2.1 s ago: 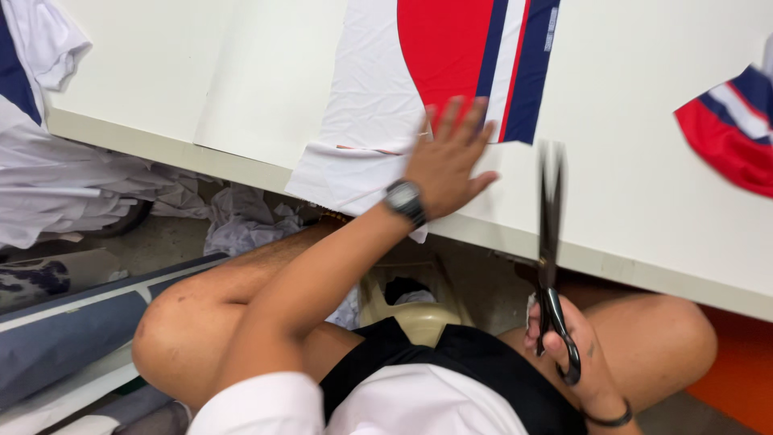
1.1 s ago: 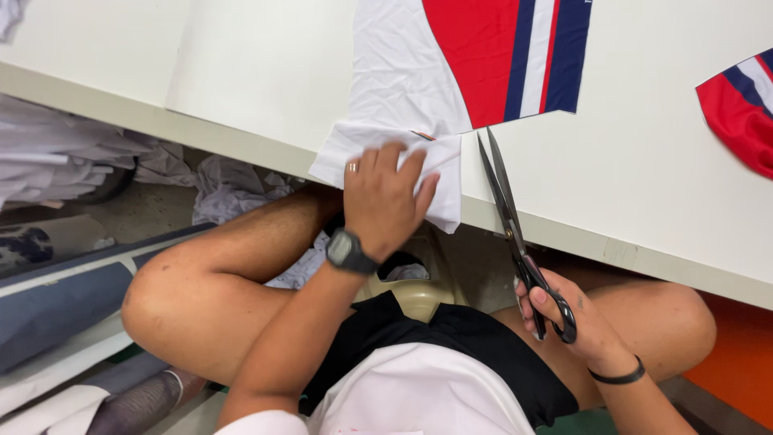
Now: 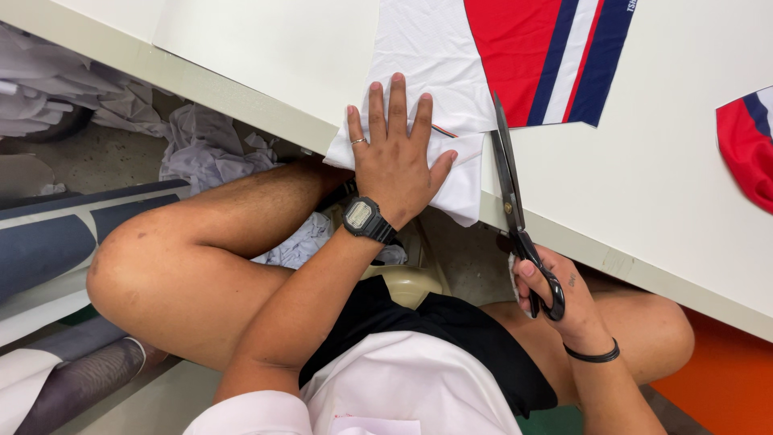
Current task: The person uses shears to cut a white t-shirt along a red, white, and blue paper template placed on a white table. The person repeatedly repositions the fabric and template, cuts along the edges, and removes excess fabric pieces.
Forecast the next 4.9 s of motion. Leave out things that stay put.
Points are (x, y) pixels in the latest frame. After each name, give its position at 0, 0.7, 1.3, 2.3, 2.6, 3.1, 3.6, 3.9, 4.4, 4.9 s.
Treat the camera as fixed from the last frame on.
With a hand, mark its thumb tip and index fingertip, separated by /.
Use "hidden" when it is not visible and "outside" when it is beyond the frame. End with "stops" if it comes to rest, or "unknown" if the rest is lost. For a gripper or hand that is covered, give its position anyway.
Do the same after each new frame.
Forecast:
black-handled tailor's shears: (513, 214) (517, 212) (519, 185) (525, 158) (525, 150) (525, 150) (523, 148) (520, 129) (514, 127) (507, 130)
white fabric with red and navy printed panel: (481, 73) (480, 70) (485, 66) (486, 58) (487, 58) (487, 56) (487, 50) (486, 46) (489, 45) (492, 36)
left hand: (450, 153)/(425, 95) (457, 155)/(427, 94) (463, 155)/(432, 94) stops
right hand: (522, 259)/(520, 279) (529, 258)/(530, 280) (539, 231)/(527, 250) (555, 203)/(542, 227) (554, 194)/(541, 218) (545, 192)/(546, 217) (546, 187)/(539, 216) (544, 167)/(534, 197) (536, 163)/(530, 194) (525, 166)/(521, 197)

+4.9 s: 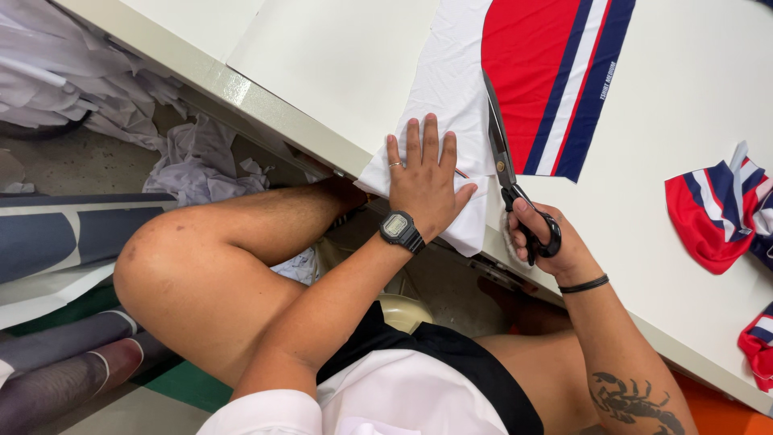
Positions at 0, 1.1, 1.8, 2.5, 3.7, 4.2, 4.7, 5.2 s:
black-handled tailor's shears: (505, 168) (496, 146) (484, 144) (486, 164) (558, 239) (522, 232) (520, 207) (519, 205)
white fabric with red and navy printed panel: (500, 93) (502, 80) (498, 75) (502, 69) (541, 89) (524, 104) (521, 106) (519, 109)
left hand: (474, 188)/(450, 132) (470, 185)/(449, 134) (465, 178)/(449, 159) (452, 163)/(441, 153) (462, 172)/(465, 142) (453, 178)/(451, 145) stops
right hand: (520, 199)/(513, 225) (510, 172)/(499, 201) (492, 168)/(483, 200) (509, 189)/(486, 220) (567, 290)/(554, 291) (538, 270)/(527, 287) (534, 245)/(534, 270) (530, 245)/(534, 269)

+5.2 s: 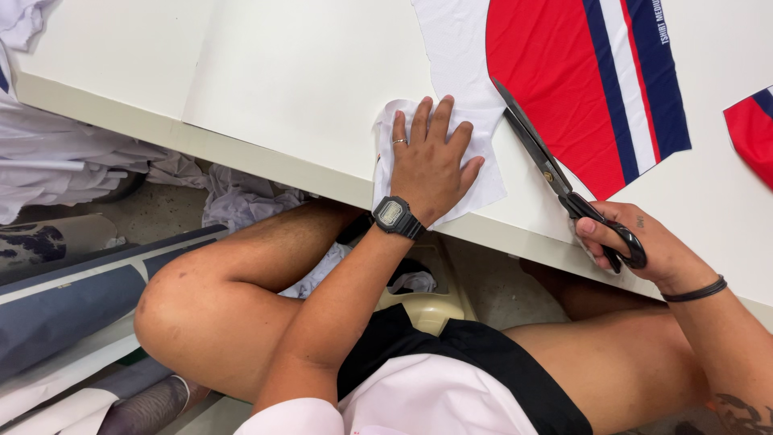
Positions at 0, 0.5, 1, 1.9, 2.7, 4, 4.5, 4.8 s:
black-handled tailor's shears: (556, 178) (552, 181) (540, 187) (521, 173) (500, 173) (551, 236) (533, 192) (531, 187)
left hand: (476, 161)/(465, 129) (477, 161)/(465, 131) (441, 127)/(434, 117) (436, 126)/(429, 122) (432, 123)/(428, 118) (461, 153)/(457, 133) stops
right hand: (574, 219)/(588, 245) (571, 222)/(589, 249) (568, 222)/(558, 252) (532, 209)/(530, 237) (505, 209)/(504, 237) (577, 284)/(563, 297) (551, 234)/(547, 257) (546, 229)/(542, 251)

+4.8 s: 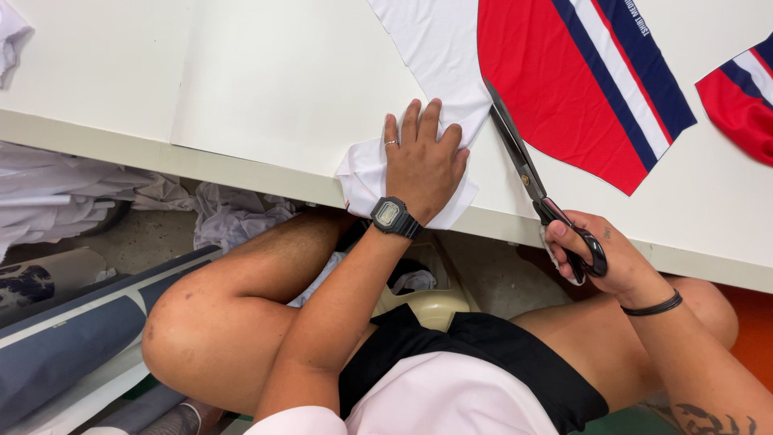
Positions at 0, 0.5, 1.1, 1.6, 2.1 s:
black-handled tailor's shears: (533, 182) (526, 185) (523, 187) (521, 170) (519, 170)
left hand: (463, 153)/(454, 136) (462, 152)/(452, 139) (462, 128)/(453, 123) (439, 106)/(432, 107) (441, 106)/(435, 109)
right hand: (552, 222)/(550, 244) (544, 222)/(544, 248) (539, 224)/(538, 252) (539, 204)/(530, 233) (533, 202)/(529, 231)

